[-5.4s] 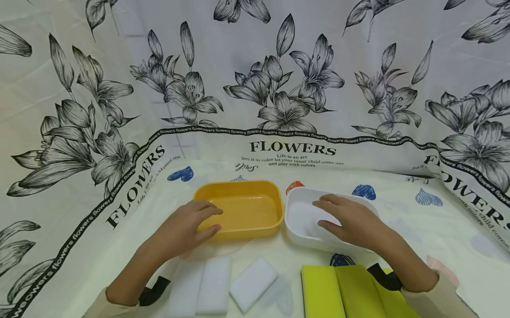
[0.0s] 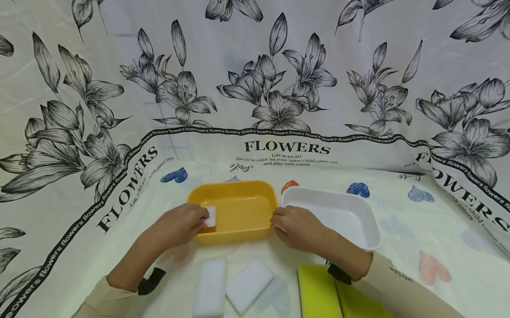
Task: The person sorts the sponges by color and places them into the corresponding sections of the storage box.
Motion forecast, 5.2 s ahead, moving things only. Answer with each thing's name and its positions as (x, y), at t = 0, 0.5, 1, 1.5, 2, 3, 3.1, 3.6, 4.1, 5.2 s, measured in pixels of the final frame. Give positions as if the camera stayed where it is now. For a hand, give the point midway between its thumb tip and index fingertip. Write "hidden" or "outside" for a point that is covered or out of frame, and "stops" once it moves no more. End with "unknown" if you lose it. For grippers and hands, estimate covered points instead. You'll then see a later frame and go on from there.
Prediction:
white sponge: (210, 288) (210, 288) (210, 288) (210, 288) (210, 288) (212, 289) (214, 288) (213, 287) (213, 285) (220, 240)
left hand: (202, 227) (199, 229) (197, 226) (198, 228) (205, 221) (207, 299) (207, 298) (206, 298) (208, 295) (216, 249)

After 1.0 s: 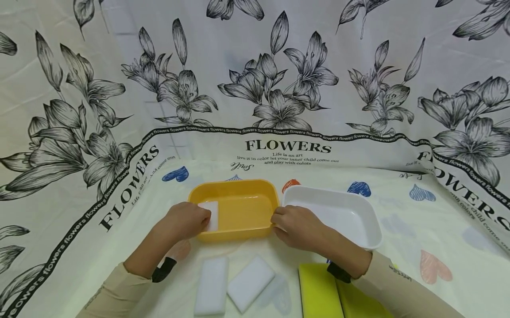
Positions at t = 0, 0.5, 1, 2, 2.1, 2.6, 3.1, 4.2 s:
white sponge: (211, 285) (211, 285) (211, 285) (213, 287) (215, 286) (214, 285) (214, 283) (221, 238)
left hand: (198, 224) (199, 227) (206, 219) (208, 297) (209, 296) (208, 296) (209, 293) (217, 247)

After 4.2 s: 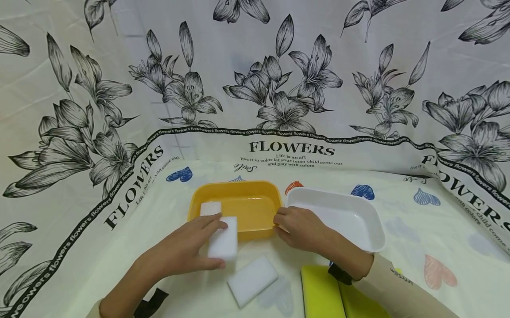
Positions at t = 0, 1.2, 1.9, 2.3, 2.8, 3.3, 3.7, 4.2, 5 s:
white sponge: (224, 238) (235, 226) (237, 225) (237, 223) (236, 218) (233, 215) stops
left hand: (221, 248) (226, 227) (229, 225) (229, 223) (230, 225) (230, 225) (228, 223) (243, 239) (274, 297)

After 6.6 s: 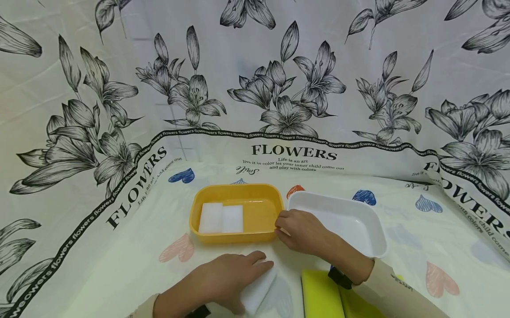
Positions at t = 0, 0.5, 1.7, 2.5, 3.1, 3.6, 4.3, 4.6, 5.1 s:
white sponge: (258, 288) (259, 254) (260, 223) (262, 222) (260, 221) (256, 217) (255, 216) stops
left hand: (255, 293) (259, 260) (255, 232) (256, 228) (254, 226) (254, 230) (254, 232) (255, 233) (266, 235)

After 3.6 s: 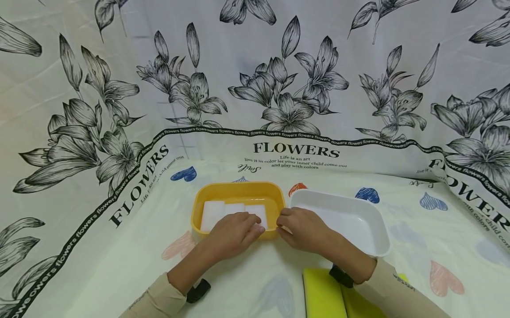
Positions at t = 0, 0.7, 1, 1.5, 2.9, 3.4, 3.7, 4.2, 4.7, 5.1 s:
yellow scouring sponge: (324, 294) (324, 294) (324, 294) (324, 294) (324, 294) (321, 299) (322, 300) (318, 281) (321, 260) (319, 248)
left hand: (255, 229) (255, 230) (256, 232) (268, 233) (282, 235) stops
right hand: (273, 232) (273, 233) (273, 233) (273, 230) (313, 302) (306, 312) (305, 313) (304, 293) (311, 266) (307, 254)

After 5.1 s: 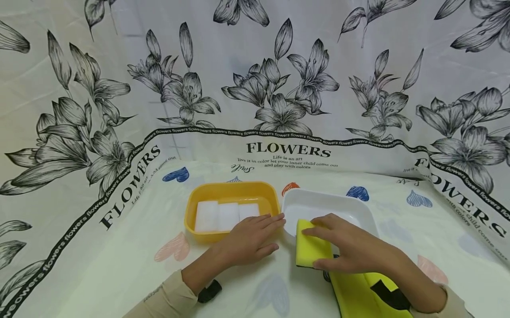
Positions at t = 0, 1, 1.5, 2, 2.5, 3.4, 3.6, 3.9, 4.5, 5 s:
yellow scouring sponge: (313, 245) (308, 230) (305, 228) (303, 225) (302, 223) (299, 218) stops
right hand: (302, 251) (299, 231) (298, 228) (296, 226) (295, 227) (293, 227) (293, 226) (301, 224) (328, 269) (328, 304)

